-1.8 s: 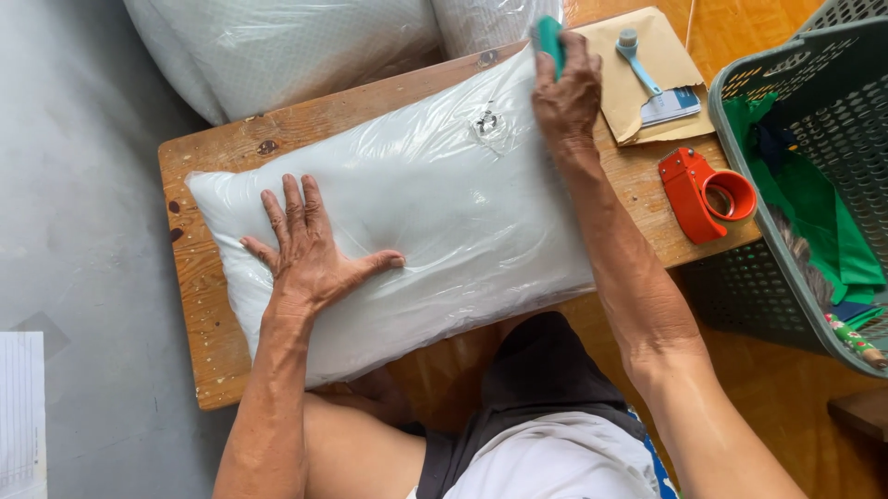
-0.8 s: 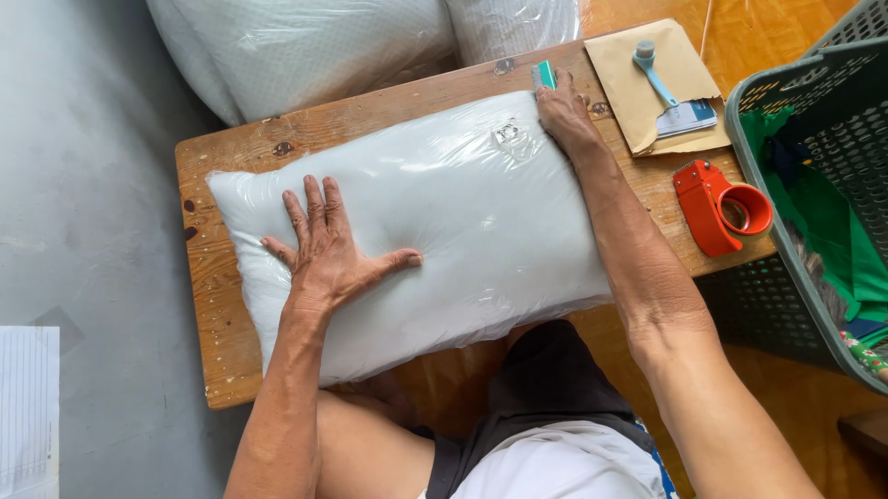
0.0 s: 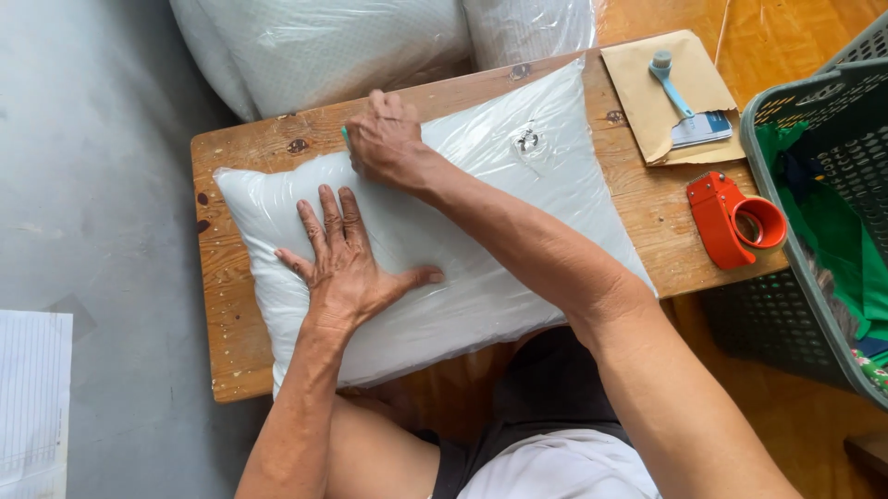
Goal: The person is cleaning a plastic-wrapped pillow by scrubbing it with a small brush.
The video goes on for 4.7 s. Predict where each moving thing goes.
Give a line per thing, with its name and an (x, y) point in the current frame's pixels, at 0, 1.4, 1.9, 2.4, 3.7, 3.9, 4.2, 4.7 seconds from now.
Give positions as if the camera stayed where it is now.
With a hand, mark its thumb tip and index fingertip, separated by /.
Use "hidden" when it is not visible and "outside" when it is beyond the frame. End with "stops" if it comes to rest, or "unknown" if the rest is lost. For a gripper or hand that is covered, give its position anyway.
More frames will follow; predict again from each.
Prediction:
plastic-wrapped white pillow: (433, 233) (447, 233) (439, 231) (473, 210) (471, 216) (465, 206) (469, 199) (469, 209)
small teal scrub brush: (347, 134) (663, 321) (640, 271) (652, 192) (517, 233) (553, 156) (425, 372) (438, 240)
left hand: (440, 273)/(341, 190) (440, 259)/(338, 185) (325, 249)/(249, 255) (376, 276)/(308, 284) (389, 333)/(376, 314) (384, 345)/(379, 326) (386, 351)/(376, 329) (469, 351)/(378, 325)
right hand: (359, 131)/(362, 130) (674, 322)/(666, 308) (645, 275)/(655, 241) (640, 213)/(671, 177) (529, 258)/(532, 220) (551, 179)/(567, 142) (441, 380)/(420, 347) (457, 261)/(448, 223)

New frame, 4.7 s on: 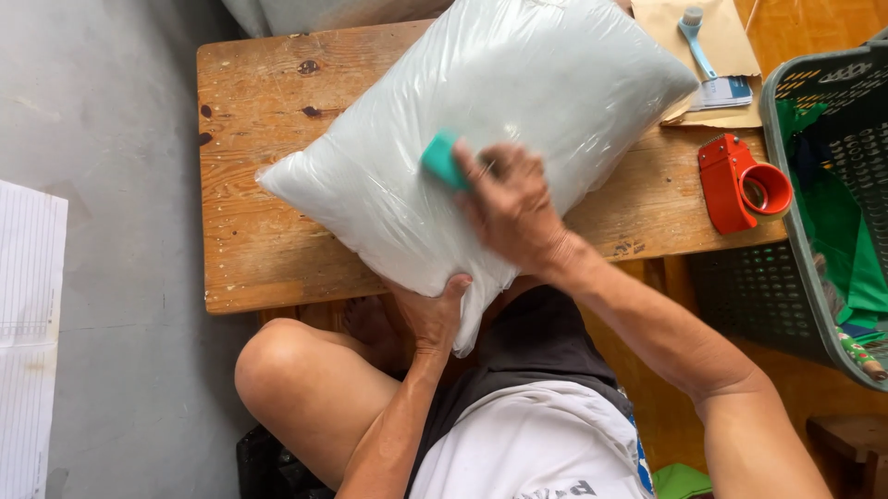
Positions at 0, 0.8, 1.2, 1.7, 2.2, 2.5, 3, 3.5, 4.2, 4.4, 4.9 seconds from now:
plastic-wrapped white pillow: (483, 136) (486, 143) (481, 145) (484, 147) (490, 143) (487, 148) (479, 149) (478, 148) (477, 156) (474, 155) (469, 157)
small teal scrub brush: (448, 162) (389, 220) (437, 173) (386, 201) (392, 135) (453, 18) (420, 29) outside (388, 53) (341, 190) (464, 54)
left hand: (467, 278)/(377, 249) (479, 272)/(395, 236) (397, 201)/(343, 203) (416, 243)/(365, 226) (435, 245)/(365, 220) (436, 248)/(368, 222) (435, 247)/(367, 221) (435, 252)/(364, 224) (431, 249)/(362, 222) (424, 248)/(361, 220) (405, 245)/(340, 217)
right hand: (465, 187)/(461, 144) (407, 233)/(378, 191) (456, 187)/(439, 144) (413, 215)/(402, 176) (412, 149)/(410, 113) (447, 50)/(463, 17) (428, 54)/(437, 42) (465, 0)/outside (395, 66)/(403, 58) (361, 200)/(354, 176) (472, 75)/(486, 61)

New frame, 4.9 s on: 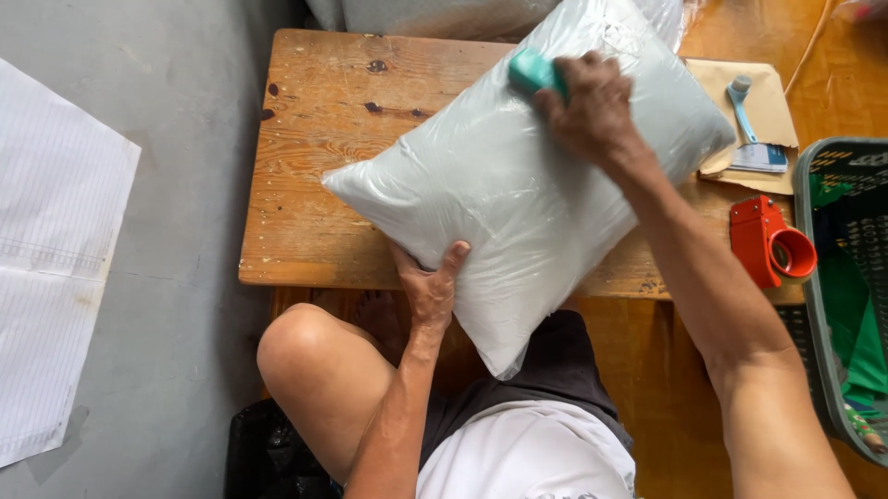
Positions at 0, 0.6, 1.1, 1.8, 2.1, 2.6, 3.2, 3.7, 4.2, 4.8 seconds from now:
plastic-wrapped white pillow: (534, 169) (540, 169) (554, 162) (544, 137) (556, 143) (557, 150) (560, 154) (553, 154) (545, 156) (534, 160)
small teal scrub brush: (537, 75) (649, 66) (485, 314) (584, 145) (481, 348) (576, 223) (520, 269) (505, 187) (419, 184) (486, 351)
left hand: (462, 241)/(395, 206) (439, 235)/(427, 224) (405, 223)/(416, 208) (436, 209)/(455, 203) (444, 208)/(447, 214) (448, 220)/(470, 222) (440, 224)/(462, 220) (399, 253)/(463, 250) (400, 271)/(467, 253) (403, 262)/(454, 262)
right hand: (541, 95)/(555, 85) (635, 87)/(660, 67) (498, 328)/(494, 283) (577, 172)/(594, 139) (495, 363)/(498, 319) (565, 253)/(584, 213) (525, 303)/(532, 256) (504, 225)/(510, 177) (457, 208)/(431, 173) (511, 358)/(501, 333)

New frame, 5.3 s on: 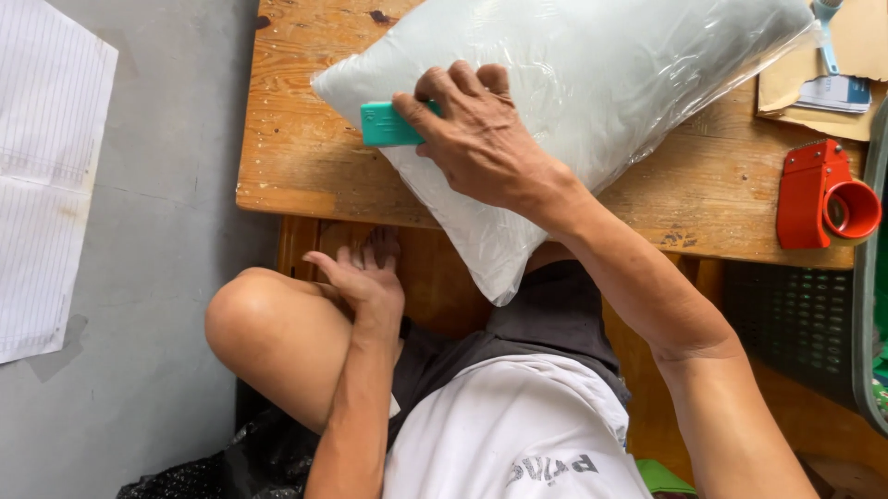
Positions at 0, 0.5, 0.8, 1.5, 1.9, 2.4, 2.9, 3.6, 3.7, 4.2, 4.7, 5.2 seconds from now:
plastic-wrapped white pillow: (555, 83) (556, 87) (549, 87) (551, 81) (558, 83) (553, 76) (558, 84) (570, 84) (567, 83) (572, 79) stops
small teal scrub brush: (395, 123) (408, 203) (414, 201) (431, 196) (480, 280) outside (477, 297) (497, 249) (489, 281) (747, 31) (570, 230) (623, 145)
left hand: (315, 255)/(348, 244) (405, 245)/(474, 223) (408, 242)/(471, 214) (410, 237)/(478, 213) (410, 237)/(486, 223) (427, 208)/(496, 203) (445, 212)/(493, 213) (450, 204)/(495, 197) (447, 211)/(494, 204) (461, 201)/(500, 197) (459, 197)/(497, 197) (451, 192)/(498, 198)
right hand: (433, 133)/(401, 99) (436, 219)/(434, 206) (406, 194)/(406, 201) (482, 206)/(457, 178) (514, 279)/(496, 268) outside (496, 305)/(470, 267) (508, 269)/(503, 225) (503, 301)/(494, 262) (721, 57)/(752, 23) (572, 250)/(587, 210) (605, 178)/(636, 138)

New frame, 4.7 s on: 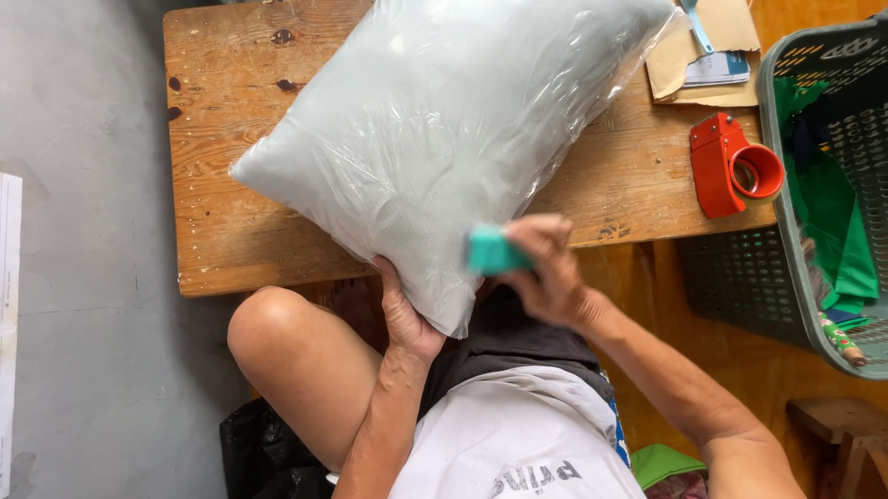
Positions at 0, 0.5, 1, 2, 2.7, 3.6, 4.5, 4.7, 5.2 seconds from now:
small teal scrub brush: (498, 251) (529, 161) (477, 316) (523, 216) (519, 202) (582, 39) (512, 223) (482, 288) (494, 298)
left hand: (383, 245)/(423, 235) (373, 243)/(423, 236) (381, 245)/(421, 235) (426, 249)/(460, 242) (300, 224)/(310, 230) (394, 291)/(430, 264) (429, 254)/(464, 237) (426, 263)/(457, 248) (440, 258)/(468, 242)
right hand: (505, 270)/(509, 230) (521, 195)/(540, 153) (480, 334)/(483, 291) (518, 236)/(539, 201) (510, 221)/(529, 187) (581, 73)/(598, 20) (504, 247)/(527, 204) (489, 300)/(500, 258) (496, 310)/(512, 270)

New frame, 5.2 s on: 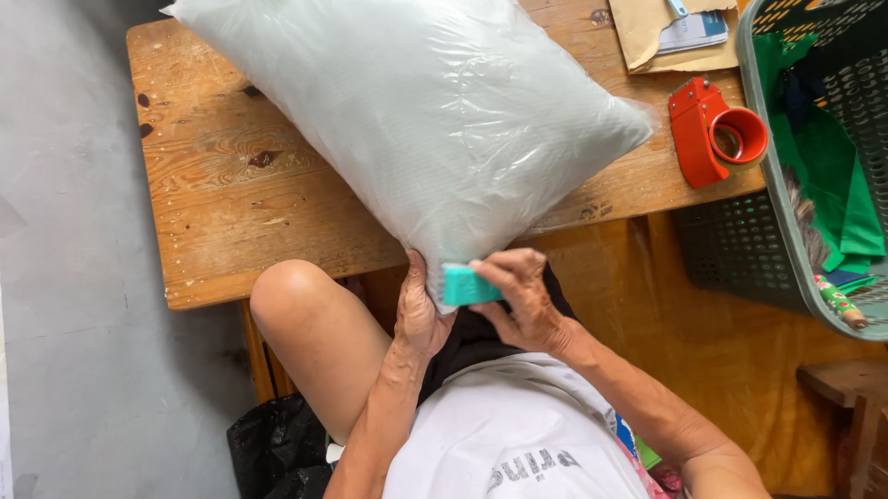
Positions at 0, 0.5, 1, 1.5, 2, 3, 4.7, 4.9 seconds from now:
plastic-wrapped white pillow: (423, 100) (422, 101) (422, 99) (423, 97) (440, 114) (436, 108) (426, 117) (429, 114)
small teal scrub brush: (470, 284) (495, 244) (521, 197) (565, 103) (425, 216) (347, 246) (275, 49) (338, 149)
left hand: (413, 249)/(442, 230) (408, 244)/(436, 226) (407, 244)/(435, 226) (376, 251)/(439, 228) (366, 268)/(435, 235) (368, 291)/(434, 246) (354, 280)/(429, 241) (353, 282)/(426, 237)
right hand: (474, 296)/(485, 255) (482, 270)/(504, 232) (505, 226)/(532, 185) (535, 138)/(571, 91) (429, 244)/(424, 183) (371, 233)/(373, 225) (305, 55)/(310, 36) (355, 157)/(345, 136)

